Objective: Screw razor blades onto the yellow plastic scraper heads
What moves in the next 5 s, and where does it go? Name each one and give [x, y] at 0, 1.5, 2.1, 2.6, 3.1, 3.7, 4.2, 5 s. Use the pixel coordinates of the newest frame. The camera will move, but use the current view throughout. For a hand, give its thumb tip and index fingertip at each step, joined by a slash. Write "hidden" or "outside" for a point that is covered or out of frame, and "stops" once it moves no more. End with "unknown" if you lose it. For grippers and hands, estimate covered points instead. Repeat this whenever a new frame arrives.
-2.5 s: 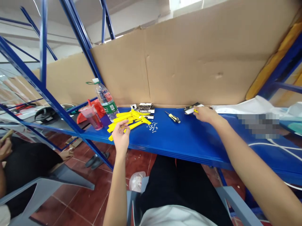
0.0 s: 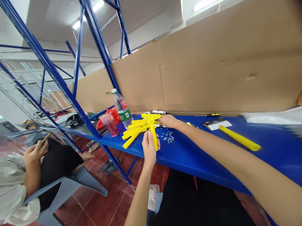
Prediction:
yellow plastic scraper handle: [153, 131] [159, 131] [162, 139] [166, 145] [163, 148] [162, 148] [160, 149] [160, 152]
yellow plastic clamp strip: hidden [177, 118] [175, 116] [171, 121] [170, 127] [171, 128] [164, 134] [167, 138]
steel razor blade: hidden [164, 122] [164, 119] [160, 126] [156, 130] [156, 131] [160, 132] [164, 131]
left hand: [151, 131]/[155, 135] [158, 131]/[159, 132] [172, 135]/[161, 129] [166, 133]/[164, 137] [159, 131]/[162, 140] [157, 130]/[163, 141] [161, 131]/[165, 144] [169, 136]/[168, 146]
right hand: [158, 124]/[159, 122] [177, 118]/[182, 114] [177, 115]/[178, 116] [170, 122]/[171, 122] [166, 131]/[174, 131] [165, 129]/[169, 130] [168, 137]/[166, 135] [166, 138]/[166, 136]

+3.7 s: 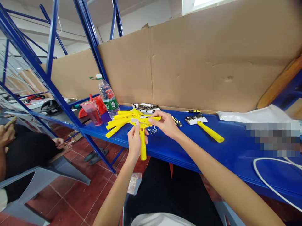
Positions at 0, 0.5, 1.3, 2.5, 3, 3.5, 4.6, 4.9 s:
yellow plastic clamp strip: [152, 119] [146, 124] [149, 129] [149, 128] stops
steel razor blade: [139, 121] [143, 123] [146, 122] [148, 125] [148, 125] [148, 124] hidden hidden
left hand: [139, 121]/[145, 131] [143, 122]/[147, 134] [150, 127]/[150, 136] [152, 131]/[149, 136] [151, 131]/[149, 135] [149, 130]/[149, 134] [150, 130]/[149, 134] [151, 129]/[151, 133]
right hand: [147, 120]/[151, 121] [150, 128]/[149, 126] [148, 129]/[148, 127] [146, 125]/[149, 126] [147, 126]/[148, 125] [146, 127]/[147, 126] [147, 126]/[147, 128] [148, 124]/[149, 127]

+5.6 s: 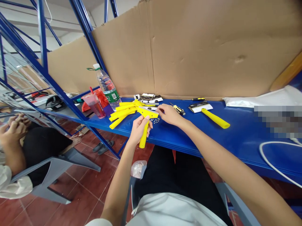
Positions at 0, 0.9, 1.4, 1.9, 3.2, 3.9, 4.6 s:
yellow plastic clamp strip: [148, 113] [138, 110] [139, 110] stops
steel razor blade: [148, 110] [138, 106] [139, 107] stops
left hand: [150, 115]/[149, 122] [140, 111]/[141, 118] [141, 112]/[142, 118] [142, 112]/[142, 119] stops
right hand: [158, 110]/[157, 114] [160, 120]/[159, 121] [160, 120]/[158, 121] [160, 121]/[160, 122] [159, 123]/[159, 122] [160, 122]/[159, 123] [160, 118]/[161, 119]

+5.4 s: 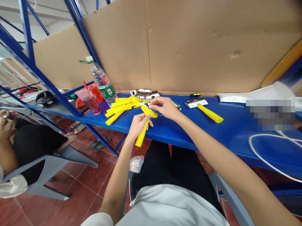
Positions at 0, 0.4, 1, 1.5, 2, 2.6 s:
right hand: [150, 106]/[151, 106] [147, 109]/[149, 110] [146, 114]/[149, 110] [153, 107]/[156, 106] [161, 116]/[162, 116] [154, 102]/[154, 104]

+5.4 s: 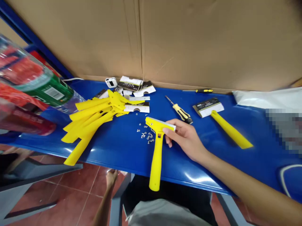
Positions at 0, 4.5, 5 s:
yellow plastic scraper handle: [158, 151] [163, 159] [163, 159]
yellow plastic clamp strip: [159, 125] [165, 135] [166, 136]
steel razor blade: [161, 122] [167, 132] [169, 133]
left hand: [120, 164]/[119, 169] [142, 171]/[139, 166] unknown
right hand: [162, 130]/[162, 129] [168, 142]/[163, 133] [167, 145]/[165, 133]

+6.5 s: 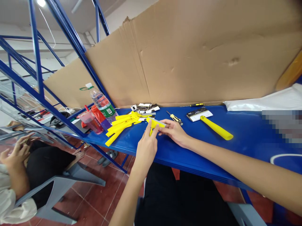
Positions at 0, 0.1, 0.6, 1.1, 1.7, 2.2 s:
yellow plastic scraper handle: [152, 133] [152, 133] [149, 136] [147, 139] [147, 140] [129, 145]
yellow plastic clamp strip: [156, 123] [155, 124] [154, 127] [152, 131] [152, 131] [128, 127]
steel razor blade: [157, 121] [156, 122] [155, 125] [154, 128] [153, 128] [128, 122]
left hand: [153, 137]/[158, 126] [152, 137]/[158, 126] [150, 142]/[158, 132] [147, 145]/[156, 135] [148, 145]/[155, 136] [130, 139]/[125, 132]
right hand: [157, 129]/[158, 126] [159, 125]/[159, 126] [159, 128]/[159, 130] [157, 132]/[157, 133] [157, 129]/[156, 133] [153, 132]/[152, 132]

